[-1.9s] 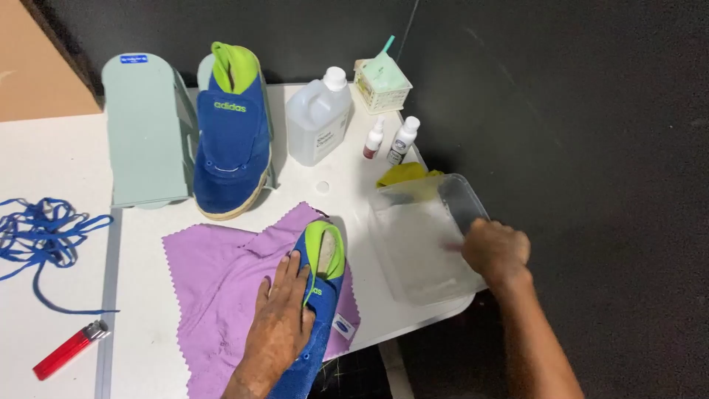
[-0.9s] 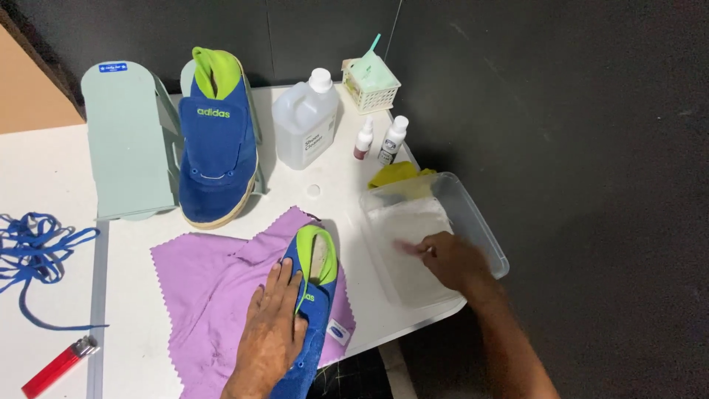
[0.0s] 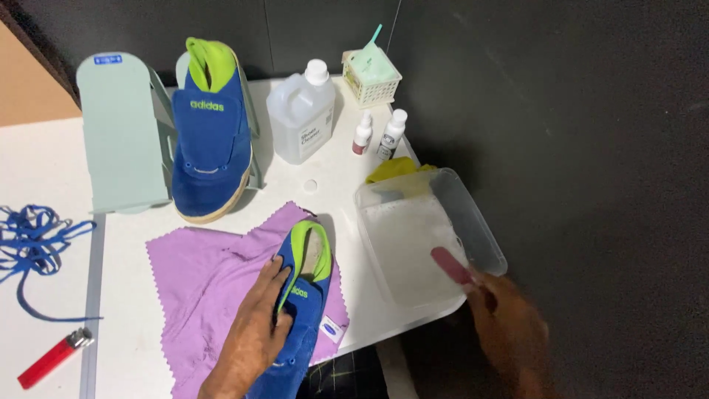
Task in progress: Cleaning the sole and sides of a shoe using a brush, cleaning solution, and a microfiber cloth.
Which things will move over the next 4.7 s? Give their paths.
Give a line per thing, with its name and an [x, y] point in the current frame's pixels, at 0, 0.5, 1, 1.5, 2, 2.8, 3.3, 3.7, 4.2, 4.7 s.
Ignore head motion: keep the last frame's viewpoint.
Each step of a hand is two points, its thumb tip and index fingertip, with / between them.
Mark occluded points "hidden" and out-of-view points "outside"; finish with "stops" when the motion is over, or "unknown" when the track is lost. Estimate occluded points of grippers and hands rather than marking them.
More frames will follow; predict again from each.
blue sneaker with green lining: [290, 317] [275, 320] [272, 312] [246, 283] [303, 281] [316, 285] [315, 280] [235, 270] [228, 327] [239, 337]
pink scrubbing brush: [456, 269] [420, 257] [441, 271] [428, 273] [391, 293] [397, 245] [415, 242] [418, 239] [430, 222] [296, 276]
left hand: [283, 313]/[286, 268] [351, 251]/[307, 232] [295, 239]/[294, 228] [246, 329]/[227, 293] [318, 318]/[309, 279] [347, 316]/[351, 308] [335, 314]/[331, 284] [155, 306]/[156, 258] [93, 374]/[143, 346] [131, 392]/outside
right hand: [472, 284]/[472, 273] [438, 280]/[437, 253] [447, 290]/[460, 264] [435, 295]/[445, 267] [387, 324]/[390, 300] [421, 284]/[405, 247] [425, 280]/[426, 243] [427, 245]/[419, 236] [440, 240]/[418, 215] [313, 313]/[292, 278]

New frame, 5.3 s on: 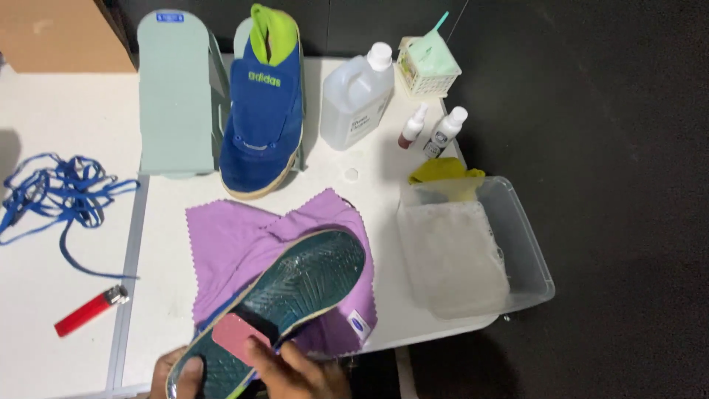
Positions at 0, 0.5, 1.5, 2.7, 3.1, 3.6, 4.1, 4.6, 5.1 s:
pink scrubbing brush: [246, 340] [246, 349] [235, 349] [303, 314] [304, 318] [373, 257] [298, 261] [322, 290] [338, 292]
left hand: [196, 360]/[201, 357] [192, 363]/[200, 355] outside/[198, 323] [157, 367]/[198, 333] [164, 344]/[189, 334] [166, 332]/[181, 336] [192, 356]/[172, 357] [169, 352]/[198, 342] [170, 341]/[196, 336]
right hand: [280, 362]/[249, 344] [285, 346]/[279, 309] [258, 380]/[227, 354] [314, 334]/[301, 325] [303, 330]/[312, 327] [378, 286]/[379, 252] [311, 286]/[300, 230] [303, 310]/[321, 294] [353, 311]/[345, 283]

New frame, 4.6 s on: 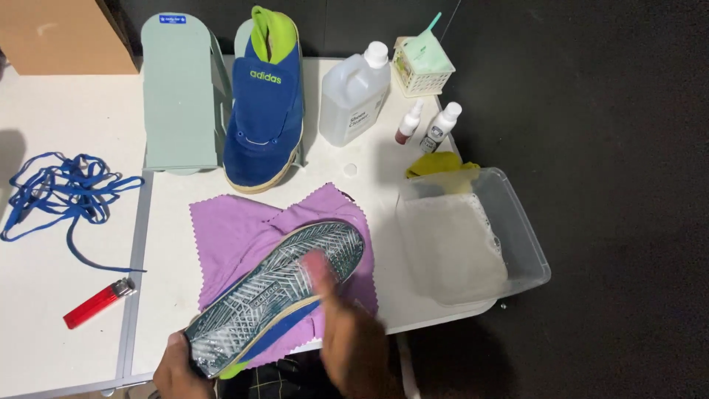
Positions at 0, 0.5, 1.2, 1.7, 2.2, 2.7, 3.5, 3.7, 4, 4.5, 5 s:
blue sneaker with green lining: [274, 294] [273, 292] [274, 296] [272, 296] [266, 291] [267, 287] [270, 291] [269, 292] [264, 297] [268, 293] [259, 293]
pink scrubbing brush: [319, 274] [335, 275] [189, 377] [240, 356] [442, 269] [455, 254] stops
yellow and gray microfiber cloth: [440, 166] [440, 166] [440, 166] [440, 166] [440, 166] [440, 166] [395, 130] [368, 167] [308, 243] [180, 341] [328, 225]
left hand: [171, 340]/[199, 330] [172, 329]/[197, 324] [108, 372]/[196, 305] [102, 371]/[196, 306] [191, 330]/[189, 309] [195, 332]/[199, 306] [197, 330]/[195, 309] [196, 331]/[194, 308] [196, 331]/[196, 308] [170, 345]/[192, 316] [171, 340]/[199, 310]
right hand: [301, 293]/[318, 278] [349, 293]/[341, 267] outside/[183, 359] [272, 354]/[267, 337] [448, 310]/[429, 299] [471, 161]/[469, 177] [412, 127]/[416, 119] [421, 160]/[413, 152] [321, 247]/[329, 210] [132, 380]/[126, 364] [329, 236]/[334, 217]

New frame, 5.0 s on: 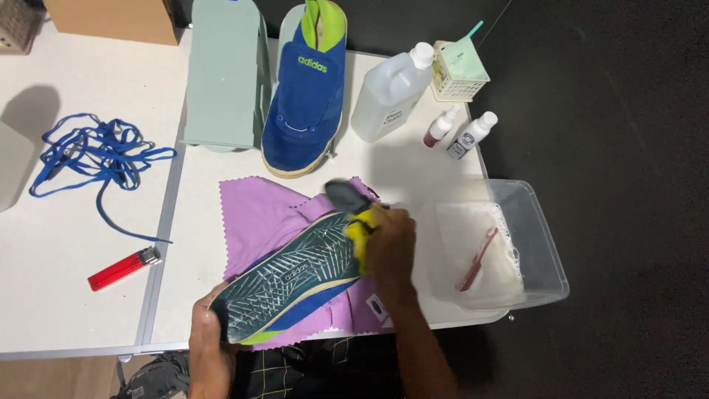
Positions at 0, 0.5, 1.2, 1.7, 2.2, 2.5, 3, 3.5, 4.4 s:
yellow and gray microfiber cloth: [359, 219] [221, 302] [233, 303] [346, 227] [331, 234] [356, 210] [341, 227] [348, 259] [349, 220]
left hand: [207, 311]/[229, 286] [174, 332]/[217, 287] [194, 329]/[212, 301] [232, 314]/[225, 290] [233, 317]/[226, 289] [234, 317]/[227, 289] [234, 316]/[227, 289] [232, 312]/[227, 289] [237, 312]/[232, 287]
right hand: [359, 230]/[367, 213] [211, 326]/[211, 295] [231, 326]/[219, 318] [352, 247]/[349, 227] [343, 233]/[331, 218] [364, 218]/[361, 214] [359, 228]/[353, 218] [354, 275]/[350, 268] [368, 211]/[362, 211]

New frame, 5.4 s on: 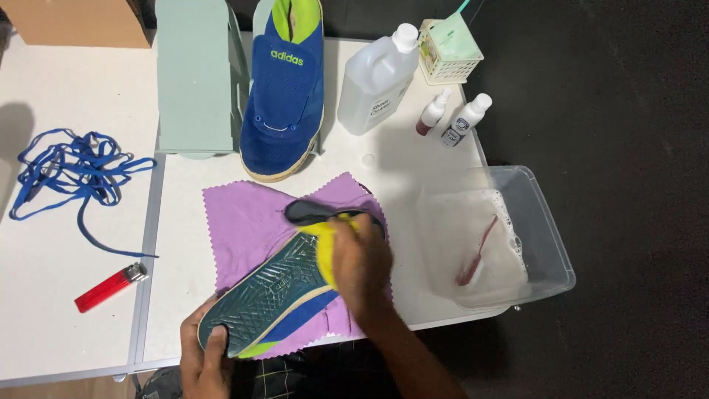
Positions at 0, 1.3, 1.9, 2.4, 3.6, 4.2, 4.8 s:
yellow and gray microfiber cloth: [328, 233] [322, 238] [318, 239] [316, 233] [295, 259] stops
right hand: [335, 229]/[333, 223] [319, 259]/[300, 248] [309, 256]/[288, 251] [306, 255]/[288, 251] [295, 273]/[273, 266] [292, 274]/[272, 267] [295, 283]/[277, 273]

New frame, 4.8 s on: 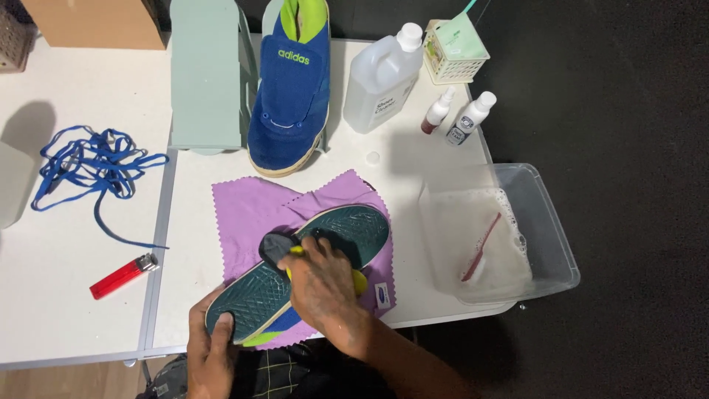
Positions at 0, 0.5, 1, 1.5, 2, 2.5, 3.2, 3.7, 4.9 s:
yellow and gray microfiber cloth: [298, 255] [292, 257] [292, 256] [292, 259] [296, 266] [301, 269] [305, 256] [317, 245] [305, 250]
right hand: [298, 274]/[281, 265] [284, 272]/[261, 262] [285, 275]/[265, 262] [292, 276]/[269, 269] [297, 287]/[285, 273] [313, 292]/[291, 288] [306, 276]/[291, 271] [320, 264]/[305, 260] [308, 269]/[291, 265]

